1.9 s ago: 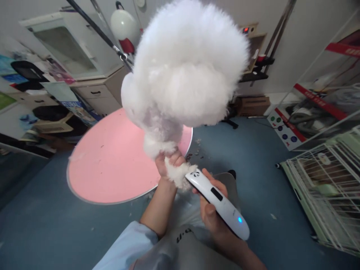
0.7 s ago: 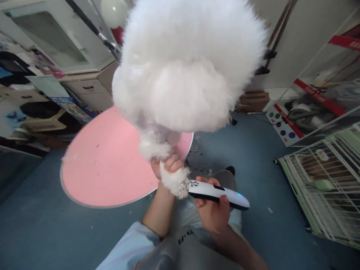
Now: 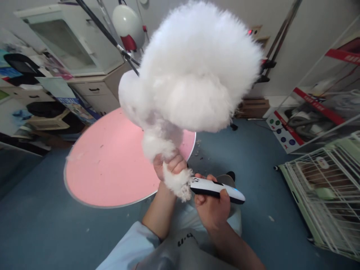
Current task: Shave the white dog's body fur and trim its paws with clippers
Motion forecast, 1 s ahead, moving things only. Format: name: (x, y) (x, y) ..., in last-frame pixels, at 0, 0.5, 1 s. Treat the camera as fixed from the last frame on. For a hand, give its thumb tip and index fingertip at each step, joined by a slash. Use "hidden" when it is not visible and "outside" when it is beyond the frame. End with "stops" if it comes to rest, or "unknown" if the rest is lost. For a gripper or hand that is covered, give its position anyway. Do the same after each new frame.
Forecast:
white electric pet clippers: (217, 191) (212, 202) (206, 215)
fluffy white dog: (175, 97) (172, 98) (166, 97)
left hand: (160, 152)/(165, 161) (164, 149)/(167, 160) (167, 150)/(166, 159)

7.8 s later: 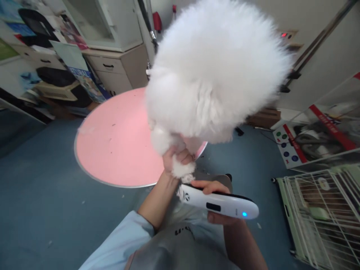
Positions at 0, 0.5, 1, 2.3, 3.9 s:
white electric pet clippers: (218, 204) (228, 215) (228, 197) hidden (239, 207)
fluffy white dog: (191, 96) (187, 94) (178, 93) (179, 84) (205, 109)
left hand: (176, 140)/(176, 155) (179, 144)/(177, 159) (183, 148)/(179, 157) (181, 139)/(177, 145) (184, 145)/(183, 155)
right hand: (210, 218)/(207, 195) (216, 221)/(219, 198) (218, 203)/(220, 188) unknown

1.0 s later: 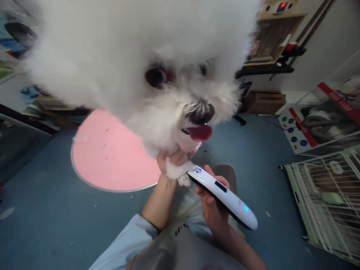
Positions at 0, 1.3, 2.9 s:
white electric pet clippers: (223, 195) hidden (235, 205)
fluffy white dog: (157, 90) (157, 80) (191, 103)
left hand: (170, 149)/(170, 158) (167, 140)/(166, 145) (172, 145)/(175, 155)

